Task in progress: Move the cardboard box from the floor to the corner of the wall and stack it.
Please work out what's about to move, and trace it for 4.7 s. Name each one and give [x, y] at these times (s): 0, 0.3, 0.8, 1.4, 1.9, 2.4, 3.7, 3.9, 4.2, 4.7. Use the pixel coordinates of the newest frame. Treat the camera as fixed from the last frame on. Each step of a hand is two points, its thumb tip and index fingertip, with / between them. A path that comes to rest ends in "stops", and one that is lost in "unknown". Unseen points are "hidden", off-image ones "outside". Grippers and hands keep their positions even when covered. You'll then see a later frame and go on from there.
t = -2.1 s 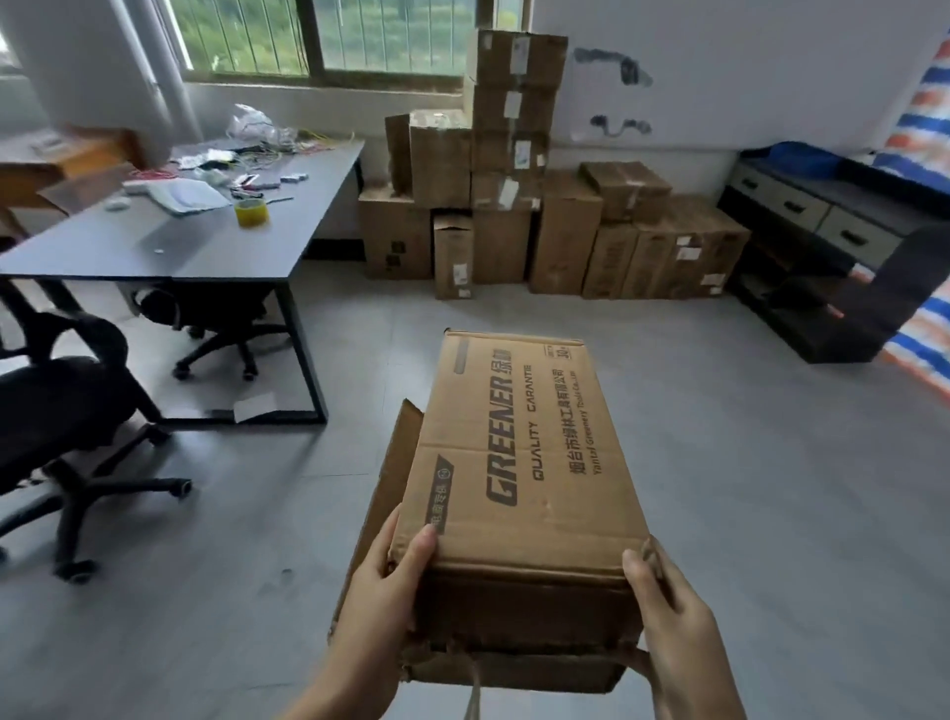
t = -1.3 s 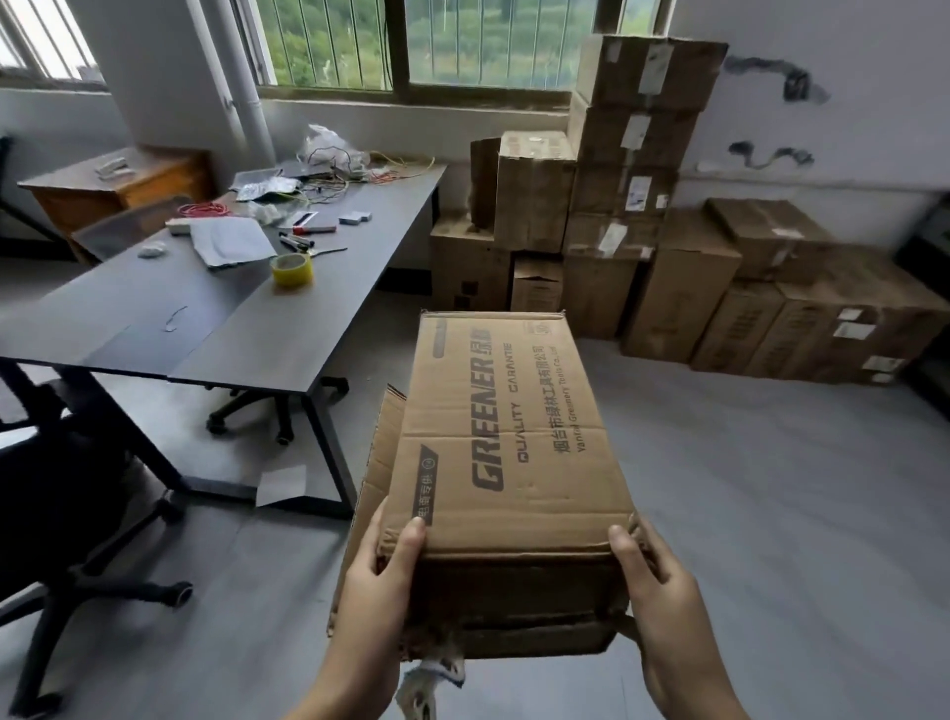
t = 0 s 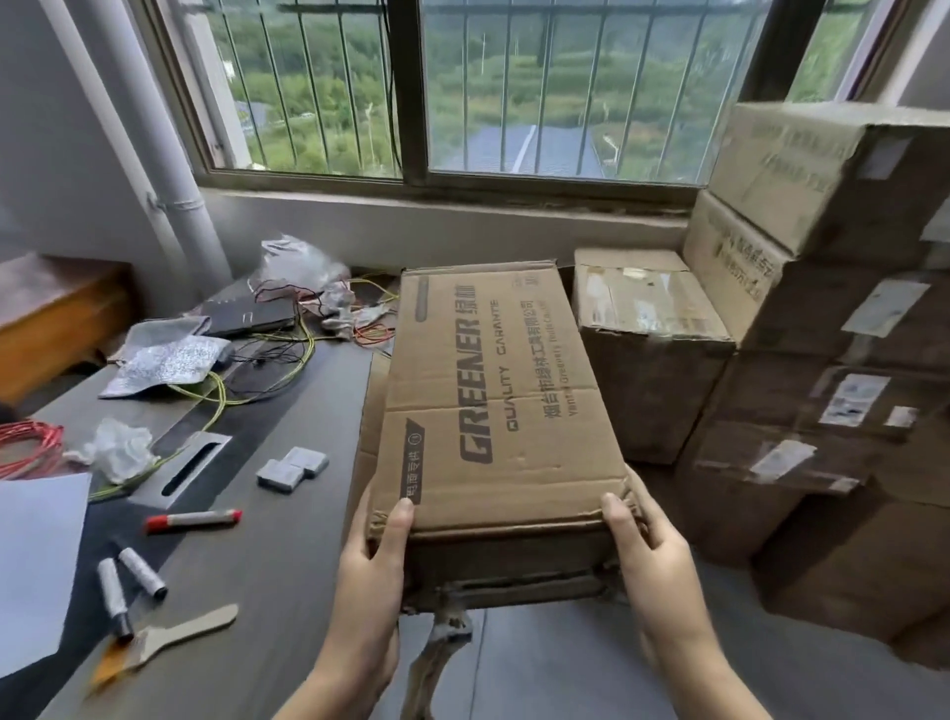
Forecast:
GREENER cardboard box: [493, 416] [474, 298] [495, 243] [459, 211] [488, 248] [519, 283] [518, 336] stops
left hand: [404, 495]/[398, 476] [419, 340]/[413, 330] [452, 262]/[448, 257] [416, 237]/[419, 223] [441, 264]/[437, 254] [473, 301]/[473, 295] [493, 323]/[484, 315] [491, 325]/[490, 312] [488, 381]/[498, 356] [553, 456]/[578, 428]
right hand: [602, 493]/[610, 458] [549, 335]/[555, 323] [538, 261]/[551, 255] [501, 233]/[512, 234] [527, 270]/[539, 262] [549, 301]/[564, 295] [544, 336]/[557, 326] [564, 338]/[576, 322] [586, 394]/[608, 363] [636, 575]/[682, 529]

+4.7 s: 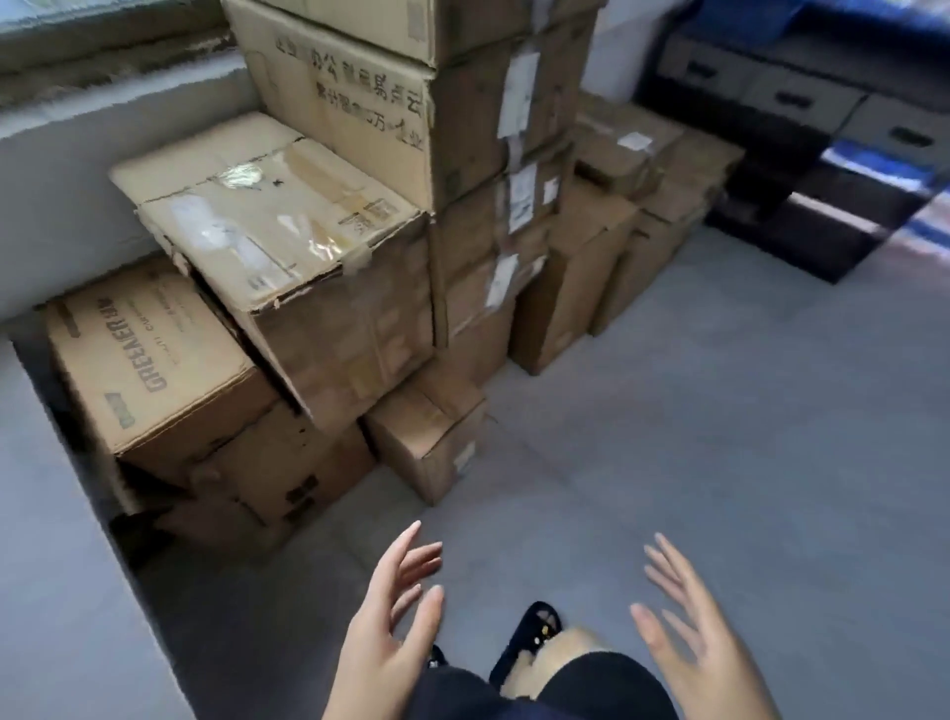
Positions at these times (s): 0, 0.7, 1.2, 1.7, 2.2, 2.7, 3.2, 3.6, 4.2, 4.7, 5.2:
left hand: [443, 611]/[433, 534] outside outside outside unknown
right hand: [621, 615]/[647, 550] outside outside unknown

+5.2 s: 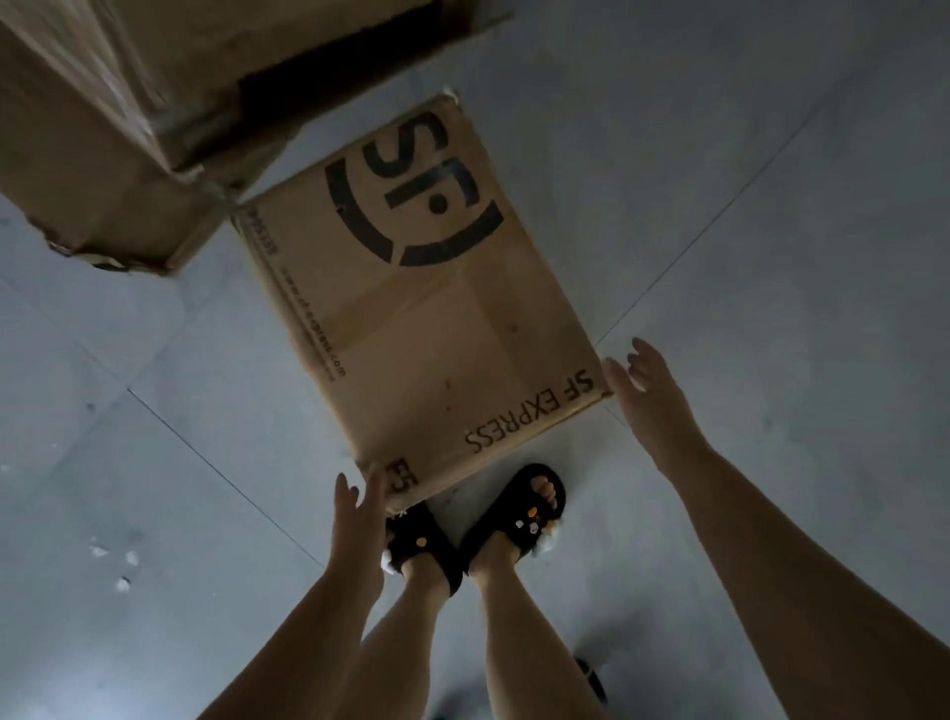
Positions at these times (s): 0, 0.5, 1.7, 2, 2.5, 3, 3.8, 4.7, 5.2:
SF Express cardboard box: [423, 304] [420, 339] hidden hidden hidden hidden hidden hidden hidden
left hand: [378, 463]/[348, 464] [300, 497]/[310, 478] unknown
right hand: [602, 358]/[628, 335] [578, 390]/[565, 353] unknown

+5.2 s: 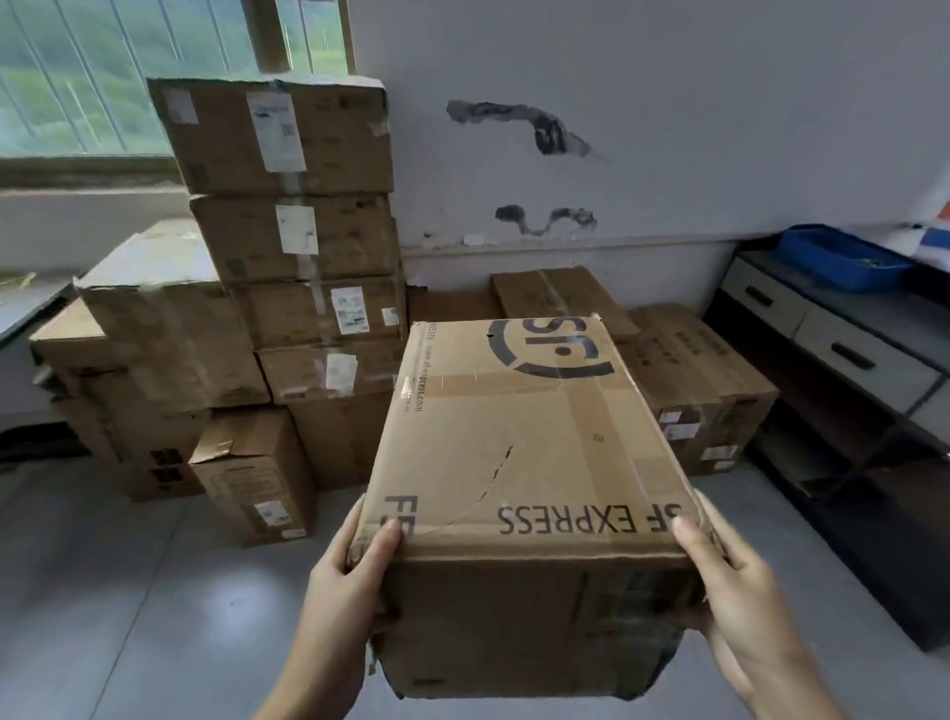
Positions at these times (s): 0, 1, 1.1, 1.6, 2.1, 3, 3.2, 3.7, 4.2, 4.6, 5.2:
SF Express cardboard box: [522, 475] [469, 235] [464, 233] [458, 208] [459, 207] [477, 249] hidden hidden hidden hidden hidden
left hand: [393, 514]/[383, 491] [425, 260]/[410, 262] [424, 256]/[407, 258] [419, 242]/[402, 241] [422, 245]/[406, 241] [483, 364]/[511, 341] [528, 462]/[564, 445] outside unknown
right hand: [676, 514]/[680, 479] [524, 249]/[532, 263] [522, 255]/[526, 257] [499, 230]/[504, 234] [503, 239]/[517, 236] [524, 418]/[571, 416] [527, 582]/[592, 593] outside unknown

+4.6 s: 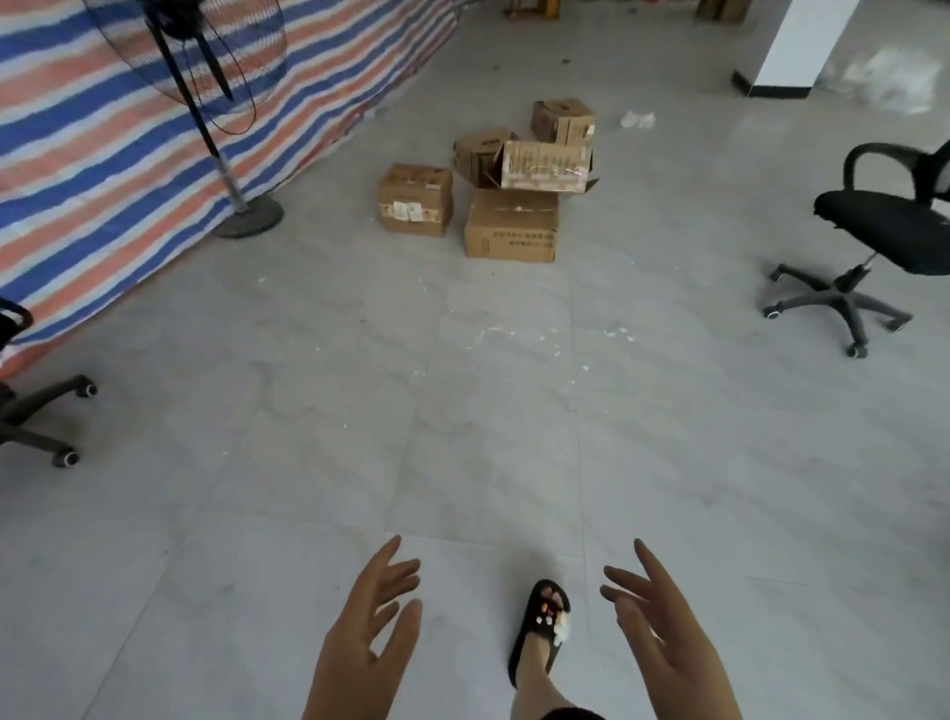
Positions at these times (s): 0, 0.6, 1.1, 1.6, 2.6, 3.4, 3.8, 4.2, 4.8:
large cardboard box with line drawing: [545, 166] [545, 166] [545, 166] [545, 166] [545, 166] [546, 157] [544, 126] [519, 82] [480, 57]
left hand: [426, 611]/[414, 546] [521, 284]/[525, 237] [517, 158]/[520, 123] [546, 100]/[546, 85] [527, 102]/[523, 102] [513, 132]/[507, 139] [508, 87]/[499, 95] [489, 51]/[483, 62] [517, 43]/[515, 54]
right hand: [615, 610]/[623, 549] [624, 289]/[629, 257] [586, 164]/[591, 143] [608, 102]/[609, 96] [590, 100]/[588, 103] [590, 135]/[588, 137] [593, 94]/[591, 99] [579, 47]/[576, 53] [536, 17]/[535, 26]

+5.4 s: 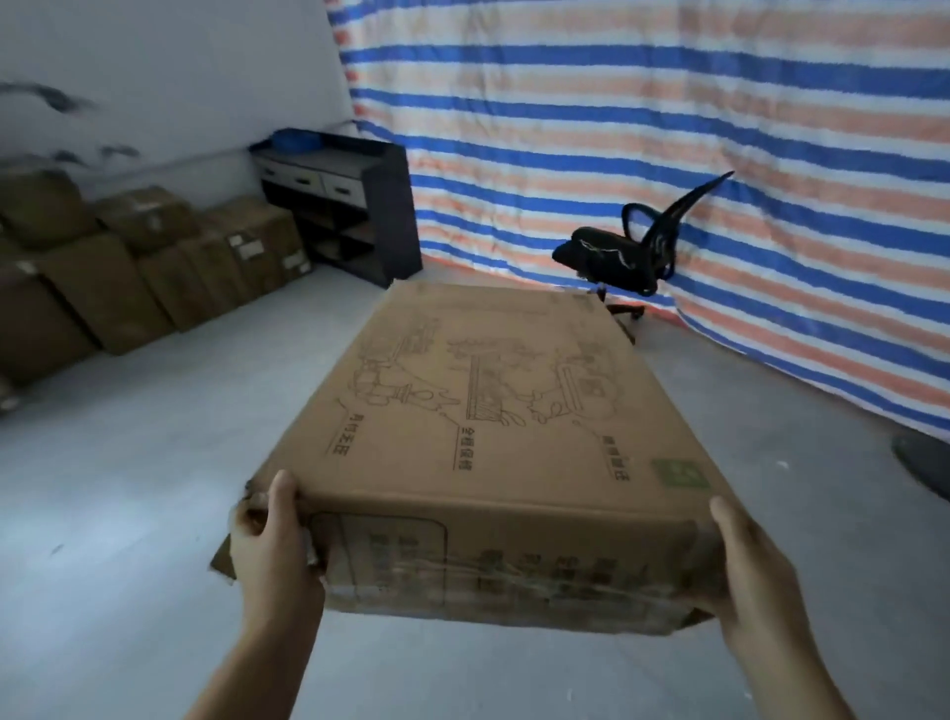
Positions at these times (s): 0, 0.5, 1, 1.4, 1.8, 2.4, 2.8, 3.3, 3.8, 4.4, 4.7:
large cardboard box with line drawing: [490, 438] [389, 330] [353, 237] [312, 190] [301, 172] [273, 149] [251, 142] [239, 153] [241, 199] [223, 200] [222, 196]
left hand: [280, 471]/[284, 476] [243, 341]/[238, 352] [259, 243]/[253, 256] [233, 190]/[230, 199] [242, 173]/[240, 178] [227, 149]/[224, 154] [206, 136]/[204, 141] [206, 141]/[202, 148] [215, 189]/[215, 198] [201, 195]/[193, 202] [202, 191]/[190, 198]
right hand: [709, 498]/[700, 509] [523, 304]/[522, 316] [455, 206]/[457, 215] [387, 157]/[387, 157] [360, 140]/[361, 138] [321, 123]/[320, 127] [295, 118]/[295, 121] [277, 126]/[277, 128] [280, 169]/[282, 171] [263, 179]/[266, 183] [259, 175]/[267, 177]

